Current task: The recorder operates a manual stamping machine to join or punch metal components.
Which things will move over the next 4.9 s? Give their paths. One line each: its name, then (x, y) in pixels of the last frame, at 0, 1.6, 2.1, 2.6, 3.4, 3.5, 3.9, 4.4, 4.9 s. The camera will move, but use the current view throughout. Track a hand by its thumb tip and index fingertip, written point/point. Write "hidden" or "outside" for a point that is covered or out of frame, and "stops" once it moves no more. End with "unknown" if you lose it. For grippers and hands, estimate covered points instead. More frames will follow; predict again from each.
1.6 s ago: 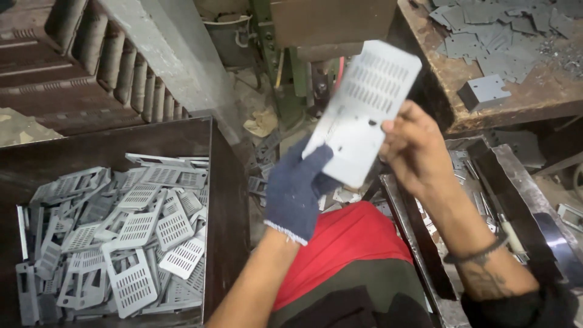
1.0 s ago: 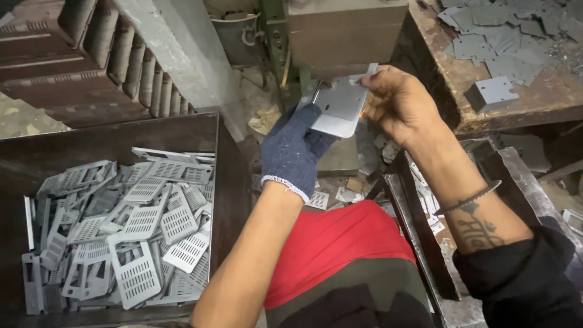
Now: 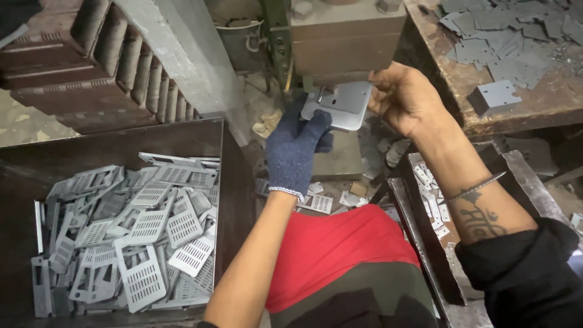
slotted metal panel with square window: (181, 221) hidden (166, 216) (190, 209) (247, 162) (255, 158) (260, 159) (260, 160) (295, 169)
small metal hinge: hidden hidden hidden hidden hidden hidden hidden (452, 213) (384, 166)
left hand: (322, 116)/(310, 97) (215, 185)/(207, 179) (167, 223)/(161, 210) (157, 199)/(168, 188) (242, 176)/(241, 154) (254, 176)/(249, 150) (263, 180)/(257, 153) (262, 180)/(261, 158) (297, 187)/(298, 167)

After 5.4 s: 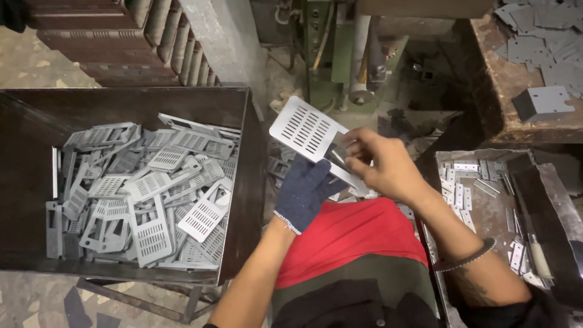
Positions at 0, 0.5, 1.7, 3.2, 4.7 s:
slotted metal panel with square window: (321, 144) (328, 144) (328, 129) (348, 91) (365, 49)
small metal hinge: (340, 158) (341, 162) (349, 144) (373, 105) (392, 55)
left hand: (325, 165)/(324, 146) (328, 166)/(327, 152) (315, 146)/(320, 143) (330, 109)/(336, 111) (323, 59)/(325, 58)
right hand: (352, 160)/(348, 139) (348, 166)/(350, 151) (380, 155)/(381, 151) (420, 116)/(410, 107) (437, 63)/(440, 66)

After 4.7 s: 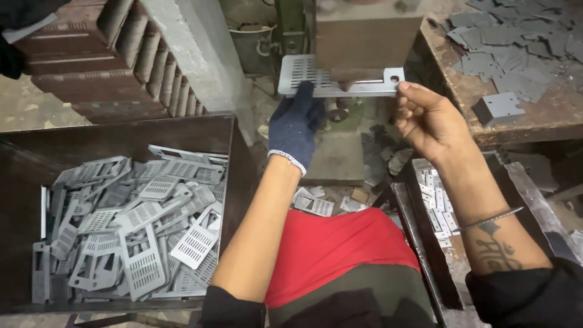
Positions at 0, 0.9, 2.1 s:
slotted metal panel with square window: (342, 78) (341, 79) (294, 74)
small metal hinge: (366, 82) (366, 84) (316, 87)
left hand: (306, 89)/(308, 87) (305, 90)/(306, 87) (273, 98)/(273, 89)
right hand: (406, 87)/(409, 90) (409, 89)/(409, 89) (487, 103)/(499, 101)

